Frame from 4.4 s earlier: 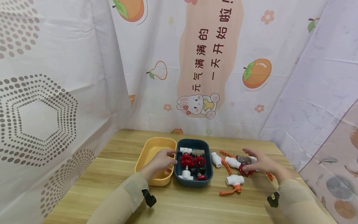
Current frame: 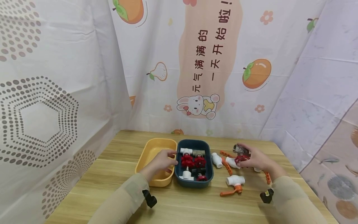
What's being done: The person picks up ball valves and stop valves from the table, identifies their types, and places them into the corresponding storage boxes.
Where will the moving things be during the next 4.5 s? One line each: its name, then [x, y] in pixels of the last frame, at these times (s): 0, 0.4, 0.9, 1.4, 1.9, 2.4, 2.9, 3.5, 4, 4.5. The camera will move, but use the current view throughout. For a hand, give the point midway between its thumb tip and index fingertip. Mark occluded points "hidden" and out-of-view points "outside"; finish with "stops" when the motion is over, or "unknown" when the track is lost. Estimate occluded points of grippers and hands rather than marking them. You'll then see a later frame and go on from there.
metal stop valve with red handwheel: [242, 154] [237, 152] [231, 152] [223, 152] [215, 149] [205, 149] [199, 150] [196, 152] stops
right hand: [237, 155] [233, 154] [227, 153] [219, 152] [210, 150] [200, 150] [194, 150] [190, 153] stops

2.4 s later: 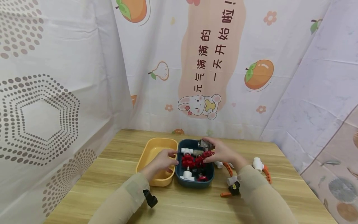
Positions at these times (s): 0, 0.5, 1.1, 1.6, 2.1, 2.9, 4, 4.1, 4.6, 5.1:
metal stop valve with red handwheel: [206, 149] [200, 150] [197, 152] [196, 153] [195, 154] [194, 158] stops
right hand: [202, 150] [195, 151] [191, 154] [191, 155] [190, 156] [193, 152] [196, 150] [197, 150] [200, 149] [206, 148]

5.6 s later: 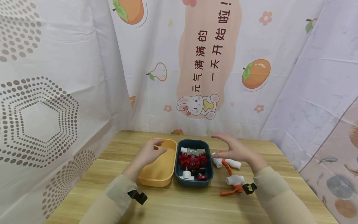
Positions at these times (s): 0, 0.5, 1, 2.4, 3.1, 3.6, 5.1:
left hand: [164, 146] [155, 145] [148, 147] [140, 154] [140, 157] stops
right hand: [211, 147] [218, 147] [224, 148] [244, 143] [258, 145] [260, 150] [257, 164]

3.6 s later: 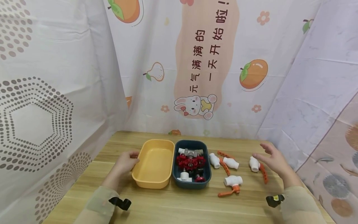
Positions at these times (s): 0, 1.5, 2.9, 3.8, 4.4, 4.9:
white ball valve with orange lever: [256, 165] [255, 163] [256, 164] [254, 159] [249, 151] [243, 147]
right hand: [258, 150] [255, 164] [255, 165] [253, 160] [247, 152] [241, 147]

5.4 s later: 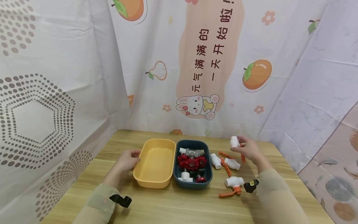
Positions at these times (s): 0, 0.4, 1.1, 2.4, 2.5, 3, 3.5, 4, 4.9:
white ball valve with orange lever: [237, 144] [228, 140] [215, 136] [182, 137] [180, 138] [168, 144] [165, 148] [166, 150] [158, 165]
right hand: [234, 143] [225, 140] [212, 136] [178, 137] [175, 138] [164, 146] [161, 152] [163, 149] [165, 146]

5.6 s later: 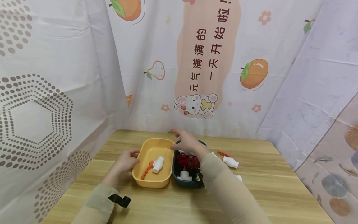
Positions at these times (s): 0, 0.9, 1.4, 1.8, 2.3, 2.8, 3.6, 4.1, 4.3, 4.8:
right hand: [168, 141] [188, 135] [200, 135] [209, 135] [218, 138] [223, 142] [229, 147] [232, 150] [231, 152] [231, 156]

